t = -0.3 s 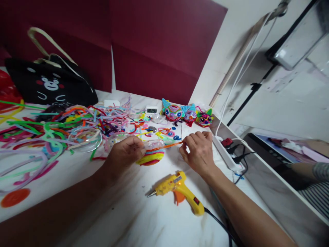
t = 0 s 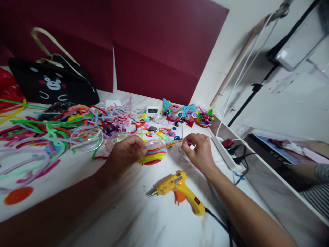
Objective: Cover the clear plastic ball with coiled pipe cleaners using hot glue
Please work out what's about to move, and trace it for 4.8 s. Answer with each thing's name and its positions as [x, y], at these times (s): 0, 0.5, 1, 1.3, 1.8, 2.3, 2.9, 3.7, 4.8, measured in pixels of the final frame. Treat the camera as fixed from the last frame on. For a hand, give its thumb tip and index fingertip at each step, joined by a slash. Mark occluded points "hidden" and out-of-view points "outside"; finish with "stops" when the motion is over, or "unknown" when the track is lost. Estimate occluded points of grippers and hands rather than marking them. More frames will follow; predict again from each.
clear plastic ball half wrapped in coiled pipe cleaners: [152, 152] [152, 151] [151, 157] [150, 158] [155, 151] [152, 149] [153, 156] [153, 163] [149, 166]
left hand: [149, 151]/[143, 150] [150, 149]/[143, 149] [147, 146]/[146, 148] [148, 144]/[149, 147] [156, 144]/[152, 143] [150, 152]/[148, 150] [144, 159]/[146, 156] [174, 148]/[175, 152] [173, 147]/[171, 152]
right hand: [185, 142]/[183, 145] [182, 141]/[180, 142] [182, 147]/[178, 148] [179, 150]/[175, 152] [183, 145]/[180, 147] [182, 146]/[178, 147] [182, 149]/[177, 148] [181, 146]/[178, 146] [181, 145]/[180, 148]

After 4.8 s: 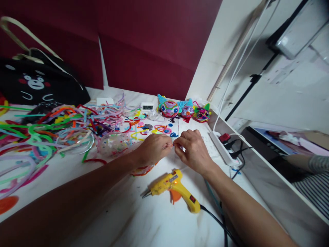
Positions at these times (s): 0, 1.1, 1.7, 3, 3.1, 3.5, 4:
clear plastic ball half wrapped in coiled pipe cleaners: [142, 167] [144, 168] [145, 168] [144, 164] [144, 164] [146, 163] [147, 159]
left hand: [167, 147]/[165, 151] [166, 145]/[168, 151] [167, 148]/[166, 153] [169, 142]/[171, 145] [170, 142]/[171, 145] [168, 144]/[169, 144] [149, 180]/[146, 172]
right hand: [175, 144]/[174, 146] [177, 146]/[174, 146] [177, 147]/[174, 150] [189, 142]/[182, 141] [179, 148]/[177, 147] [160, 161]/[163, 156] [161, 157]/[167, 158]

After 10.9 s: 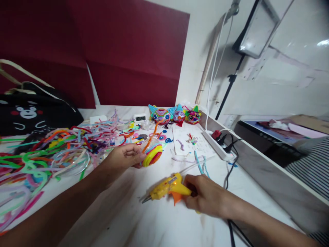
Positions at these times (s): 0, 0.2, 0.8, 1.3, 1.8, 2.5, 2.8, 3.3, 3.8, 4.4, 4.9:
yellow hot glue gun: [173, 187] [178, 169] [181, 147] [191, 162] [186, 172] [183, 175] [181, 177] [184, 173] [179, 180] [183, 173] [182, 175]
left hand: [150, 158]/[142, 158] [149, 155]/[142, 155] [146, 159]/[147, 155] [148, 158]/[148, 159] [149, 161]/[149, 161] [150, 162]/[149, 162] [149, 163]/[149, 164] [149, 164]/[148, 163] [150, 164]/[148, 163] [149, 164]/[148, 164] [148, 164]/[147, 166]
right hand: [186, 201]/[186, 198] [189, 188]/[191, 182] [184, 161]/[188, 157] [184, 175]/[184, 173] [181, 181]/[179, 179] [182, 184]/[177, 178] [180, 183]/[176, 181] [182, 181]/[178, 179] [179, 191]/[177, 184] [183, 183]/[179, 177] [185, 183]/[180, 180]

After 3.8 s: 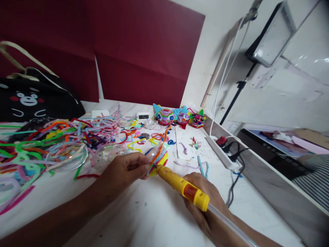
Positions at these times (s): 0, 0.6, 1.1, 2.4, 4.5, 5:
clear plastic ball half wrapped in coiled pipe cleaners: [156, 161] [156, 162] [155, 161] [154, 162] [146, 152] [148, 157]
yellow hot glue gun: [182, 187] [187, 179] [186, 181] [189, 176] [175, 192] [173, 196]
left hand: [154, 167]/[151, 166] [152, 167]/[150, 166] [152, 167]/[149, 168] [147, 166]/[145, 168] [138, 155]/[138, 154] [141, 162]/[140, 162]
right hand: [185, 200]/[182, 192] [188, 191]/[184, 184] [190, 192]/[185, 188] [192, 187]/[187, 183] [175, 201]/[184, 208] [179, 156]/[172, 146]

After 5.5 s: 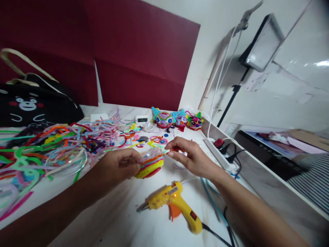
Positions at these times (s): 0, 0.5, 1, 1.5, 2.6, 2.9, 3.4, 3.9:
clear plastic ball half wrapped in coiled pipe cleaners: [150, 163] [151, 163] [152, 162] [153, 162] [156, 168] [152, 175] [151, 169] [148, 171]
left hand: [141, 166]/[141, 165] [141, 164]/[141, 164] [140, 163]/[140, 165] [137, 164]/[137, 163] [151, 171]/[152, 165] [159, 176]/[155, 178] [152, 166]/[147, 170] [152, 168]/[146, 167]
right hand: [168, 154]/[167, 153] [164, 154]/[168, 155] [162, 159]/[169, 152] [165, 159]/[173, 154] [161, 176]/[168, 163] [149, 182]/[160, 170] [158, 166]/[161, 157] [164, 165]/[158, 169]

